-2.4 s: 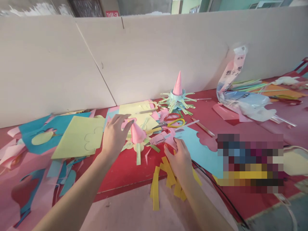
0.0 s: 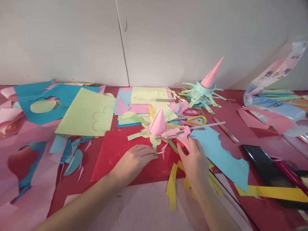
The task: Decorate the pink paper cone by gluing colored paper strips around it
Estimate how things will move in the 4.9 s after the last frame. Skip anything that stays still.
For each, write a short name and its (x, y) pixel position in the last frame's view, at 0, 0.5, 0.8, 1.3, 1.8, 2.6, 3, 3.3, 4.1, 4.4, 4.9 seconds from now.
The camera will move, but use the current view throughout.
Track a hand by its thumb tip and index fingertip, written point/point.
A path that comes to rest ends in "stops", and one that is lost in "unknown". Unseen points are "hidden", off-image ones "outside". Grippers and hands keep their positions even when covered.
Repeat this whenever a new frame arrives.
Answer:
pink hot glue gun: (179, 135) (179, 135) (179, 135) (178, 137) (181, 137) (192, 134) stops
left hand: (152, 158)/(159, 158) (152, 159)/(159, 159) (152, 159)/(159, 159) (151, 159)/(157, 160) (151, 157)/(156, 158) (152, 154)/(157, 140) (153, 154)/(157, 142) (153, 154)/(157, 143) (153, 154)/(158, 142) (152, 149)/(156, 139) (160, 113)/(159, 113)
right hand: (180, 143)/(185, 137) (181, 144)/(185, 137) (182, 145)/(185, 137) (181, 147)/(185, 138) (183, 146)/(188, 139) (190, 142)/(198, 139) stops

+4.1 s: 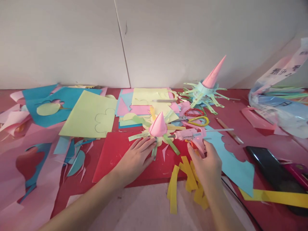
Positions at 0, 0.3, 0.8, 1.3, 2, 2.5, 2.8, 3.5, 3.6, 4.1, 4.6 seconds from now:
pink hot glue gun: (192, 136) (193, 137) (194, 136) (194, 136) (193, 136) (192, 135) (192, 136) (192, 136) (192, 136) (190, 136) (182, 134)
left hand: (153, 156)/(159, 144) (153, 151)/(157, 141) (160, 114)/(159, 115) (165, 110)/(165, 113) (154, 140)/(153, 136) (157, 150)/(151, 151) (158, 150)/(153, 150) (161, 152)/(153, 150) (159, 152)/(153, 151) (154, 149)/(152, 150) (154, 151)/(150, 153)
right hand: (190, 144)/(198, 142) (191, 144)/(198, 141) (191, 144)/(198, 139) (192, 145)/(199, 140) (191, 145)/(198, 140) (190, 145)/(197, 141) (190, 145)/(197, 141) (190, 145)/(197, 141) (190, 145)/(197, 141) (189, 145)/(196, 140) (182, 143)/(189, 137)

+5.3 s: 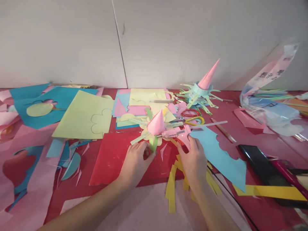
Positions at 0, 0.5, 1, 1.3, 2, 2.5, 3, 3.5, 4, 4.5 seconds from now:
pink hot glue gun: (179, 133) (179, 134) (179, 136) (178, 138) (177, 140) (180, 138) (184, 137) stops
left hand: (153, 152)/(148, 156) (152, 152)/(149, 155) (152, 152)/(149, 155) (152, 152)/(148, 156) (153, 152)/(149, 155) (153, 152)/(149, 154) (153, 152)/(152, 146) (151, 152)/(153, 144) stops
right hand: (180, 142)/(186, 136) (181, 143)/(185, 136) (182, 145)/(185, 138) (182, 147)/(185, 139) (181, 148)/(184, 140) (181, 147)/(186, 139) (184, 146)/(190, 140) stops

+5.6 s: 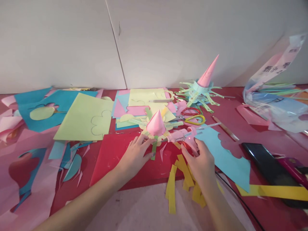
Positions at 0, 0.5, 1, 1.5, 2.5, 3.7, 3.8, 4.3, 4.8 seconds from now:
left hand: (151, 153)/(156, 143) (151, 152)/(153, 150) (152, 152)/(155, 145) (151, 153)/(155, 140) (151, 153)/(152, 150) (148, 142)/(146, 143) (144, 137)/(143, 140) (137, 131)/(134, 139) (138, 131)/(138, 129)

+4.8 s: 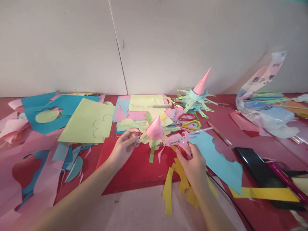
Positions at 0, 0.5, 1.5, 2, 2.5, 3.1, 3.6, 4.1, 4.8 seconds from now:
short pink paper cone with flower base and strips: (155, 130) (155, 130) (157, 130) (156, 128) (152, 123) (152, 130) (155, 128) (155, 128) (151, 128)
pink hot glue gun: (179, 140) (179, 141) (185, 138) (185, 139) (186, 138) (159, 147) stops
left hand: (138, 135)/(138, 133) (124, 126)/(127, 124) (163, 116)/(161, 118) (161, 116)/(161, 116) (153, 109)/(154, 109) (153, 116)/(154, 116) (110, 85)/(115, 82) unknown
right hand: (179, 150)/(184, 144) (178, 150)/(184, 143) (183, 148)/(188, 142) (184, 147)/(189, 142) (184, 147)/(190, 142) (164, 154)/(166, 144) (162, 154)/(164, 145) (162, 154)/(164, 144) (164, 153)/(167, 143)

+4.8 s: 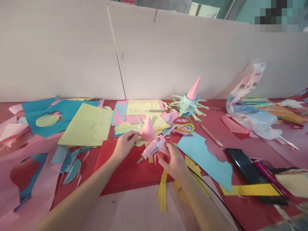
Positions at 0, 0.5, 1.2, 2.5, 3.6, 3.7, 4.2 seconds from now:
pink hot glue gun: (155, 147) (177, 138) (178, 138) (176, 138) (170, 139) stops
left hand: (138, 134)/(140, 136) (149, 146)/(149, 143) (151, 153)/(149, 142) (148, 152)/(146, 149) stops
right hand: (160, 154)/(162, 145) (174, 147)/(181, 142) (175, 146)/(182, 143) (174, 146)/(180, 143) (171, 146)/(175, 142) stops

